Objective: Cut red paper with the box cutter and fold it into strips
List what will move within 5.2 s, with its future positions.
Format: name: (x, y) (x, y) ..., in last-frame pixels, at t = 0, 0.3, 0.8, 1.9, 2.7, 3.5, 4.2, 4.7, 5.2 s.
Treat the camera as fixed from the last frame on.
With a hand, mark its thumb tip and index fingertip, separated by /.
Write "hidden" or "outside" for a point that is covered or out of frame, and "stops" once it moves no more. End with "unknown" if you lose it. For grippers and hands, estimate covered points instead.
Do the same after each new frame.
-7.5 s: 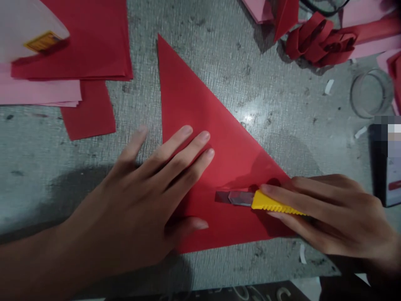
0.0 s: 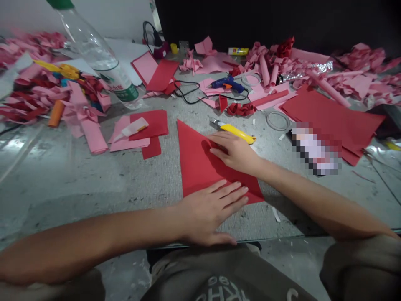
large folded red paper sheet: (202, 162) (203, 158) (202, 160) (199, 160) (199, 161) (205, 156) (203, 158) (204, 158) (208, 147)
red paper offcut strip: hidden (241, 183) (232, 202) (230, 201) (229, 202) (229, 207) (229, 208) stops
left hand: (240, 247)/(248, 199) (238, 248)/(248, 203) (236, 248)/(249, 210) (237, 249)/(249, 210) (238, 259)/(253, 219) (231, 256)/(248, 219) (230, 259)/(249, 220) (230, 256)/(250, 220) (228, 258)/(251, 228)
right hand: (211, 150)/(202, 141) (211, 145)/(208, 130) (208, 154)/(218, 159) (207, 152)/(216, 158) (202, 159)/(224, 160) (203, 155)/(218, 157) (207, 154)/(230, 149) (205, 155)/(230, 150) (208, 148)/(217, 146)

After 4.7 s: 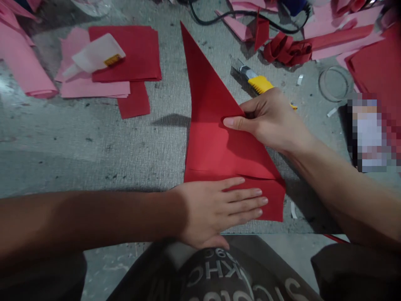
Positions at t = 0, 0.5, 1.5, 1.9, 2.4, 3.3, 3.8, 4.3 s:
large folded red paper sheet: (216, 130) (224, 112) (247, 116) (234, 124) (238, 118) (236, 116) (248, 103) (238, 100)
red paper offcut strip: (239, 199) (240, 201) outside (160, 36) outside outside outside outside
left hand: (232, 247)/(261, 213) (229, 247)/(261, 222) unknown
right hand: (218, 124)/(261, 122) (225, 113)/(239, 112) (257, 87)/(245, 91) (246, 110)/(235, 118) (249, 96)/(235, 109) (248, 97)/(234, 106) (268, 76)/(244, 91) (271, 82)/(258, 105)

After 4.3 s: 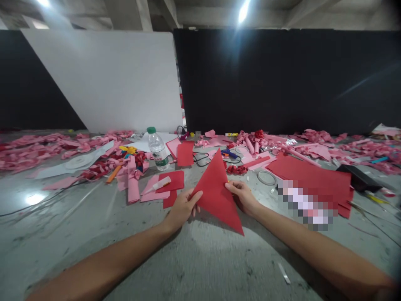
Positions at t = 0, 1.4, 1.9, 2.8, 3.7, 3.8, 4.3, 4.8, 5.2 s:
large folded red paper sheet: (217, 193) (217, 201) (215, 197) (218, 198) (214, 192) (213, 194) (213, 187) (215, 194) (212, 200)
left hand: (203, 193)/(202, 200) (202, 194)/(196, 207) (201, 197)/(197, 205) (202, 202)/(198, 205) (204, 223)/(217, 206) (207, 225)/(216, 206) (209, 208)/(213, 203) (212, 236)/(226, 206) (211, 222)/(217, 195)
right hand: (224, 186)/(227, 194) (226, 185)/(224, 192) (225, 185)/(225, 177) (221, 203)/(219, 184) (226, 188)/(228, 187) (225, 189)/(228, 187) (228, 190)/(217, 187) (217, 219)/(215, 201) (218, 226)/(212, 189)

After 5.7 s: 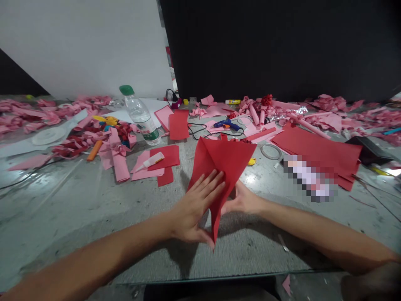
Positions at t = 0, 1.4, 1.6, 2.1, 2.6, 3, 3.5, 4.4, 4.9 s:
large folded red paper sheet: (219, 171) (227, 175) (231, 174) (214, 165) (209, 160) (203, 173) (220, 194) (222, 180) (224, 180)
left hand: (219, 252)/(225, 184) (202, 174)/(196, 160) (203, 175)/(202, 174) (192, 167)/(186, 172) (181, 159)/(180, 155) (172, 152)/(170, 153) (194, 152)/(199, 159) (209, 181)/(207, 183) (209, 185)/(206, 191)

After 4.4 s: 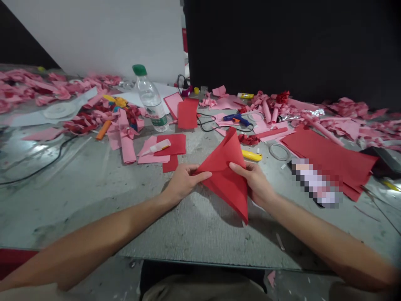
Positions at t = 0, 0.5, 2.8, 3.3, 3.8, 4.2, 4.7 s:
large folded red paper sheet: (227, 174) (229, 174) (220, 172) (229, 190) (229, 193) (221, 201) (220, 205)
left hand: (215, 173)/(211, 174) (214, 177)/(210, 182) unknown
right hand: (227, 165)/(227, 165) (225, 174)/(227, 172) (242, 164)/(241, 163) (250, 152)/(237, 164) (222, 176)/(220, 173) (218, 179)/(216, 179) (219, 183)/(222, 189)

